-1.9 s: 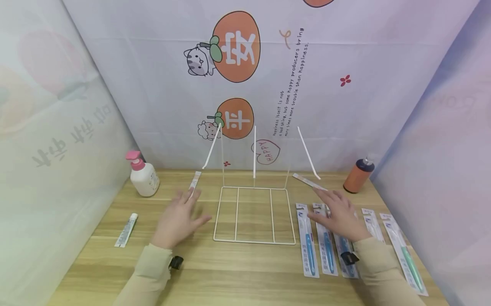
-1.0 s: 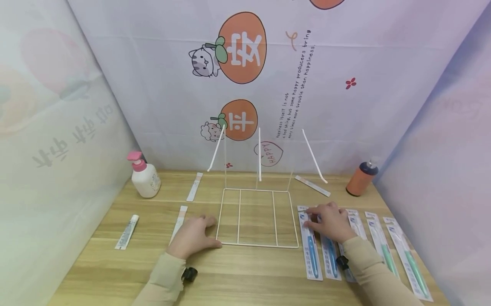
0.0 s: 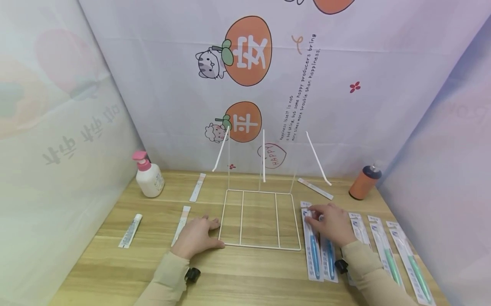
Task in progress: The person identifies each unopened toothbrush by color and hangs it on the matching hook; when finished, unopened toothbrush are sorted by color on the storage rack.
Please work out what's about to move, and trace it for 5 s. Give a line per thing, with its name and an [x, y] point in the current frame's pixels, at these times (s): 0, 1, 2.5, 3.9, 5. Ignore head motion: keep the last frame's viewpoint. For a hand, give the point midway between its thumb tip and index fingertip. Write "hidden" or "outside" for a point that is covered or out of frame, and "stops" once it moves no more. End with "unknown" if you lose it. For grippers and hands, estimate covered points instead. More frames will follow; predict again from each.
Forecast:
blue toothbrush in package: [312, 241] [282, 219] [261, 168] [262, 159] [265, 158]
right hand: [311, 215] [288, 200] [268, 155] [272, 150] [339, 222]

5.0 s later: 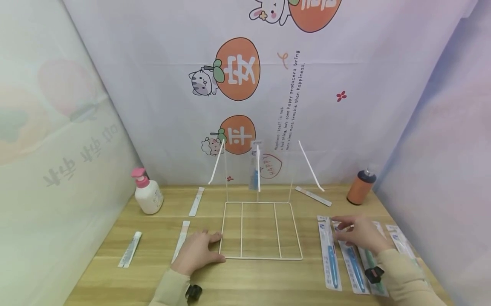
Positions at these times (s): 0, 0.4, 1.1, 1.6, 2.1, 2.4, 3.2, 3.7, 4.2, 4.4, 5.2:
blue toothbrush in package: [329, 252] [329, 252] [327, 248] [329, 241] [310, 231] [295, 226] [265, 226] [259, 208] [256, 185] [257, 179] [256, 176]
right hand: [337, 227] [331, 229] [327, 227] [329, 214] [309, 207] [296, 205] [269, 209] [264, 190] [263, 172] [264, 167] [264, 164]

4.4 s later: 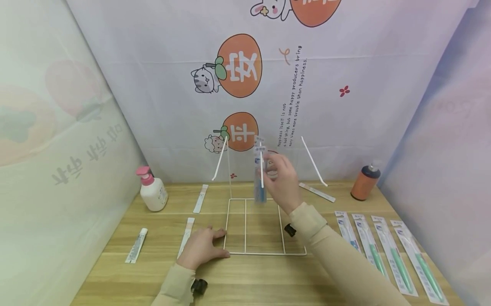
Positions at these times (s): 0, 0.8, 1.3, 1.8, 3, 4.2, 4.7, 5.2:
blue toothbrush in package: [348, 236] [348, 236] [348, 236] hidden [354, 248] [331, 234] [296, 225] [279, 225]
right hand: [267, 164] [267, 161] [281, 170] [309, 190] [349, 224] [329, 206] [296, 201] [281, 203]

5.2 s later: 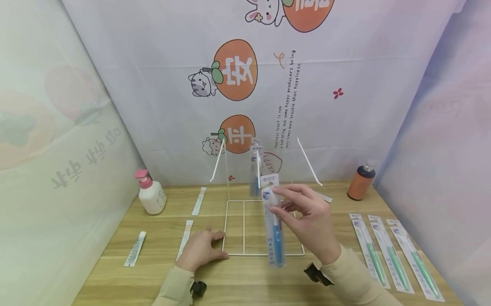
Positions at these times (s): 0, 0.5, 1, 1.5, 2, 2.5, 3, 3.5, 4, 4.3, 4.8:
blue toothbrush in package: [273, 221] [262, 220] [258, 204] [257, 188] [256, 182] stops
right hand: [277, 203] [267, 204] [263, 189] [263, 174] [263, 170] [264, 170] [267, 171] [272, 174] [328, 190] [359, 205] [359, 224]

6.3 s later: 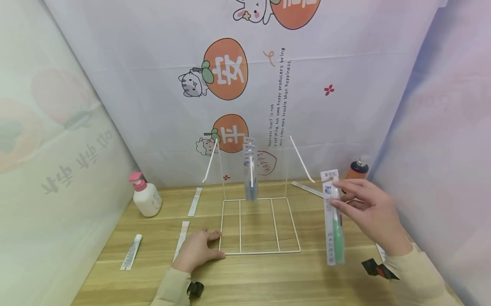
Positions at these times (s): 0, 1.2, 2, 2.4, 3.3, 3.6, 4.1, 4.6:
green toothbrush in package: [334, 218] [310, 208] [293, 172] [290, 168] [288, 165] stops
right hand: [339, 196] [316, 192] [300, 159] [296, 153] [296, 152] [298, 152] [310, 158] [338, 180]

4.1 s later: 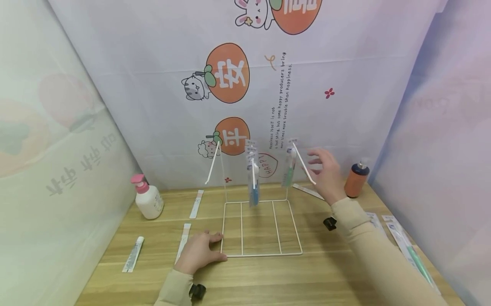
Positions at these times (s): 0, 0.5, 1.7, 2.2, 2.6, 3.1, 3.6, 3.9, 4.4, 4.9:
green toothbrush in package: [376, 224] hidden [385, 249] [385, 249] [377, 243] [358, 223] [336, 220] [329, 221] [318, 220] [302, 197]
right hand: [311, 160] [339, 182] [377, 221] [377, 223] [369, 215] [356, 197] [337, 196] [333, 202] [320, 202] [308, 182]

